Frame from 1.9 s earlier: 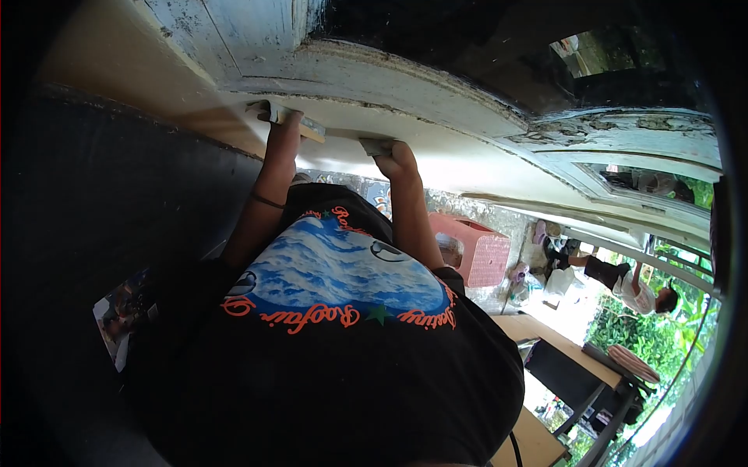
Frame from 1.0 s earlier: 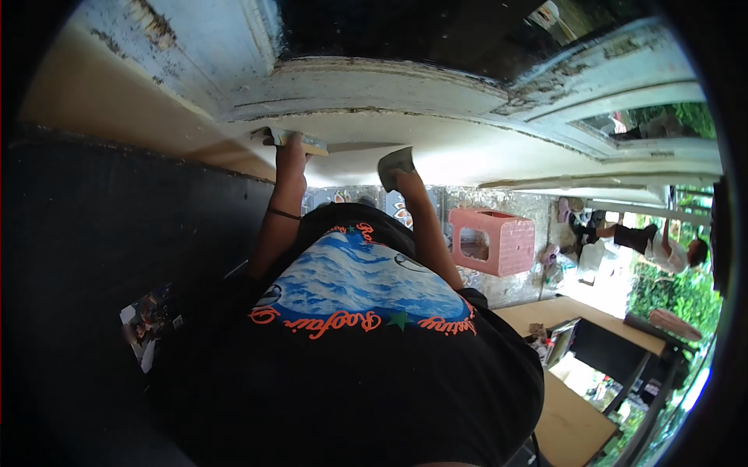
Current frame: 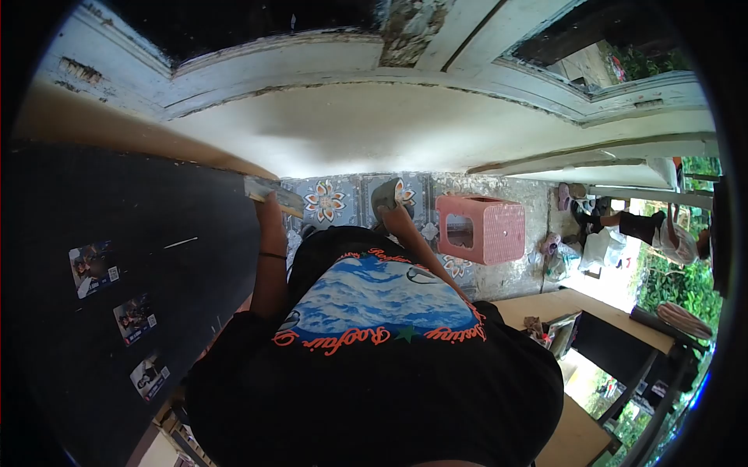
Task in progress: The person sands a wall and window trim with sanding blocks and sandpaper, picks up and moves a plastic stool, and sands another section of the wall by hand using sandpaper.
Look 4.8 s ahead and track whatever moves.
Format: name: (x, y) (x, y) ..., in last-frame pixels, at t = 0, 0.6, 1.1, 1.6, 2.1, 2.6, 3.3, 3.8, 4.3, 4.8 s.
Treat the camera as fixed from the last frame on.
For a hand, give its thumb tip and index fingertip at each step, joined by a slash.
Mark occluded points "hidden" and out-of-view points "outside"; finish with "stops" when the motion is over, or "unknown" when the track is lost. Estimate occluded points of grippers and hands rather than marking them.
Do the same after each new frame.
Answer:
wide scraper with wooden grip: (273, 196) (370, 113) (385, 98) (383, 97) (384, 96) (379, 109) (174, 134) (195, 134) (195, 134) (214, 134)
gray sandpaper sheet: (387, 196) (502, 162) (528, 131) (503, 123) (472, 123) (464, 122) (378, 111) (379, 106) stops
left hand: (276, 188)/(269, 182) (380, 107)/(359, 98) (395, 89)/(386, 85) (393, 90)/(389, 89) (394, 90)/(390, 89) (387, 104)/(384, 101) (163, 127)/(172, 126) (178, 129)/(177, 130) (178, 130)/(191, 125) (183, 133)/(197, 132)
right hand: (384, 206)/(387, 201) (502, 164)/(495, 163) (526, 129)/(519, 124) (498, 119)/(494, 115) (466, 125)/(461, 126) (462, 121)/(460, 117) (372, 107)/(372, 104) (374, 102)/(367, 104) stops

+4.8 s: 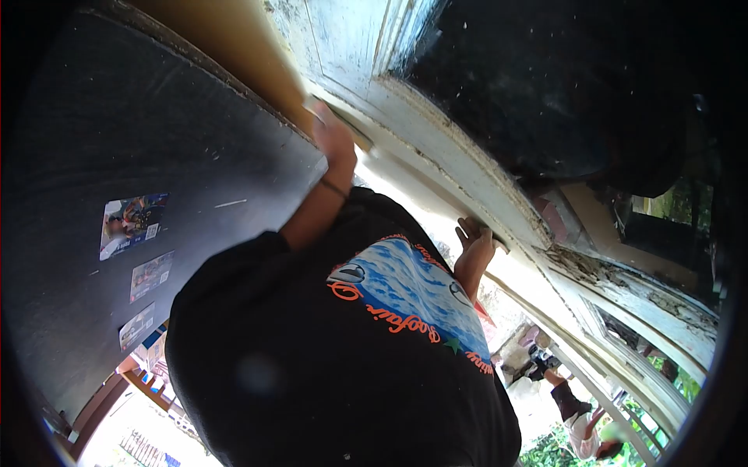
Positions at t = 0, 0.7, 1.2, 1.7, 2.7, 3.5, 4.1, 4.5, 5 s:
wide scraper with wooden grip: (340, 125) (345, 131) (360, 138) (349, 136) (317, 103) (344, 126) (376, 151) stops
gray sandpaper sheet: (487, 233) (485, 234) (482, 232) (485, 233) hidden (483, 232) (487, 247) (472, 230) (459, 224)
left hand: (314, 101)/(322, 102) (324, 114)/(337, 115) (337, 119)/(358, 114) (334, 120)/(347, 117) (295, 86)/(308, 83) (328, 110)/(337, 108) (378, 143)/(379, 137) (386, 151)/(386, 142) (384, 147)/(382, 137)

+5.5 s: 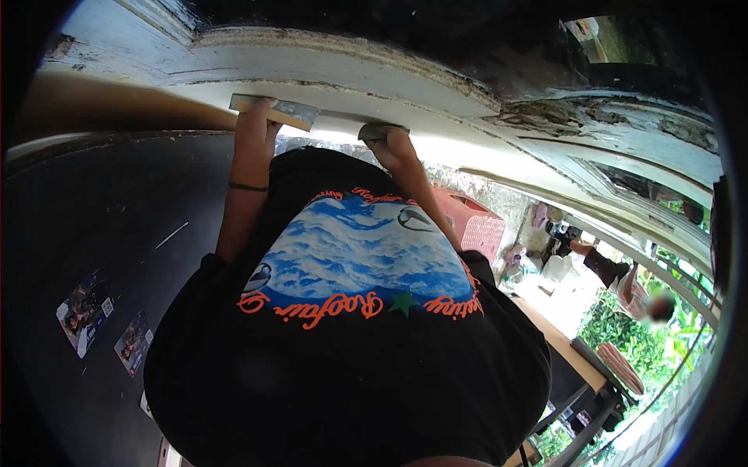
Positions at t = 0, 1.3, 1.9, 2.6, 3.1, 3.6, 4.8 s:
wide scraper with wooden grip: (275, 111) (289, 116) (249, 117) (256, 122) (236, 115) (222, 110) (204, 107)
gray sandpaper sheet: (382, 132) (414, 130) (406, 125) (403, 124) (405, 124) (403, 125) (395, 124)
left hand: (275, 103)/(272, 93) (284, 103)/(284, 92) (246, 95)/(246, 92) (244, 118)/(244, 117) (221, 108)/(232, 105) (205, 107)/(215, 97) (172, 105)/(192, 93)
right hand: (384, 128)/(377, 116) (415, 122)/(406, 105) (419, 115)/(405, 102) (417, 111)/(404, 97) (417, 113)/(402, 100) (416, 112)/(401, 98) (406, 112)/(392, 98)

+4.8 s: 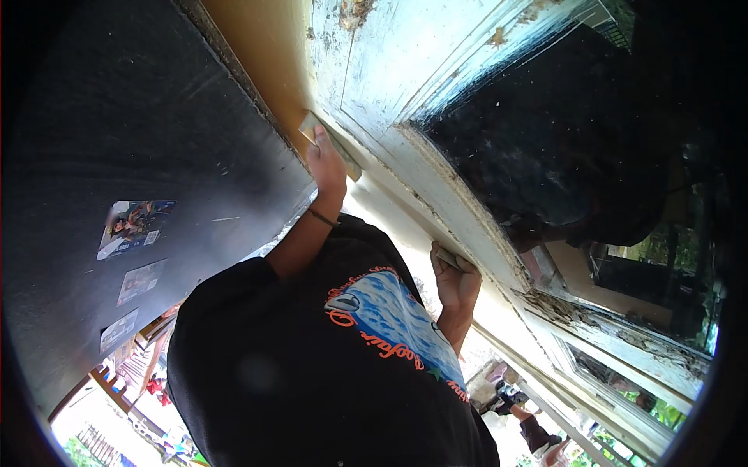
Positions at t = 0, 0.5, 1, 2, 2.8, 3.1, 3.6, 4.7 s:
wide scraper with wooden grip: (331, 146) (306, 114) (318, 124) (315, 126) (303, 107) (310, 115) (302, 106) (313, 121)
left hand: (314, 123)/(327, 124) (315, 107)/(324, 127) (331, 122)/(317, 109) (308, 109)/(310, 106) (298, 93)/(303, 98) (302, 101)/(301, 101) (301, 94)/(303, 100) (311, 100)/(304, 92)

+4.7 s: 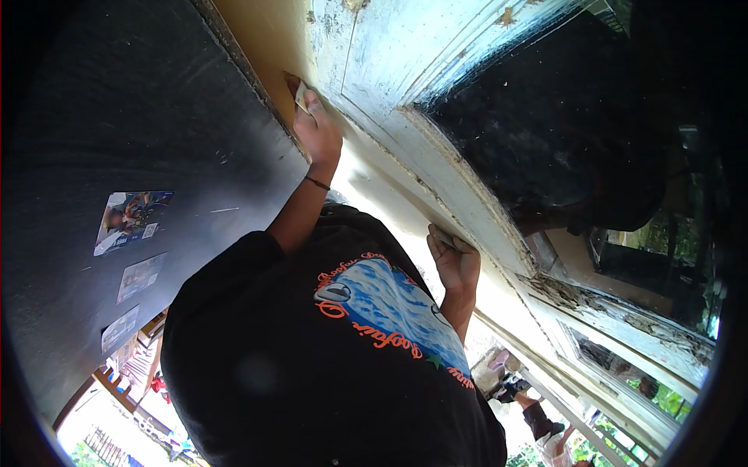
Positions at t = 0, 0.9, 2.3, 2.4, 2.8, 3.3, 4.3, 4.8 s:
wide scraper with wooden grip: (312, 107) (312, 105) (310, 115) (328, 133) (348, 154) (351, 164) (363, 176) (363, 173)
gray sandpaper sheet: (449, 239) (449, 239) (448, 239) (449, 241) (462, 258) (454, 252) (455, 256) (436, 242)
left hand: (310, 86)/(302, 79) (311, 90)/(315, 87) (312, 105)/(299, 106) (321, 113)/(315, 116) (325, 131)/(338, 137) (339, 151)/(352, 156) (361, 161)/(371, 161) (357, 162)/(369, 162)
right hand: (461, 235)/(452, 222) (460, 236)/(452, 222) (459, 237)/(449, 225) (457, 238)/(449, 228) (467, 250)/(466, 239) (459, 251)/(463, 236) (457, 253)/(460, 238) (440, 239)/(441, 226)

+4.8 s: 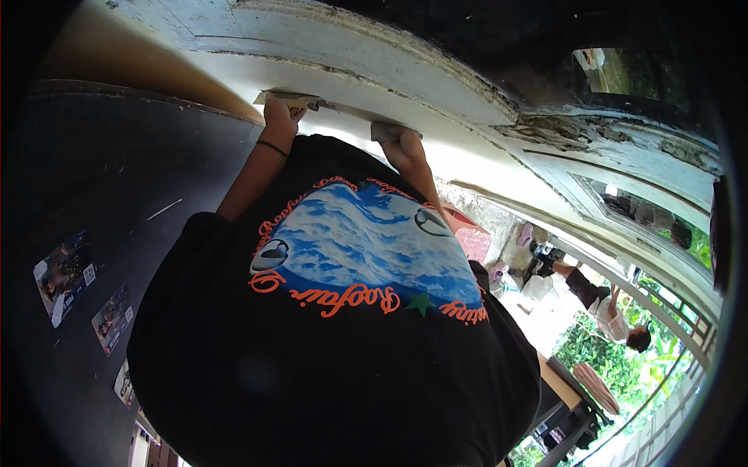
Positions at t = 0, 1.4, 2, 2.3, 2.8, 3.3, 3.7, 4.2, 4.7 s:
wide scraper with wooden grip: (289, 100) (289, 105) (298, 129) (364, 145) (411, 158) (435, 163) (446, 176) (445, 172) (451, 181)
gray sandpaper sheet: (394, 132) (394, 134) (358, 148) (379, 187) (411, 187) (429, 185) (436, 195) (441, 191) (451, 207)
left hand: (276, 93)/(290, 88) (271, 97)/(282, 98) (299, 119)/(307, 117) (363, 152)/(371, 155) (413, 184)/(410, 172) (435, 185)/(428, 175) (442, 196)/(435, 188) (448, 188)/(441, 181) (453, 203)/(448, 192)
right hand: (396, 127)/(392, 114) (394, 137)/(390, 117) (364, 166)/(361, 149) (387, 199)/(379, 190) (414, 249)/(404, 249) (445, 279)/(437, 274) (449, 277)/(439, 270) (473, 263)/(462, 258) (460, 245)/(450, 239)

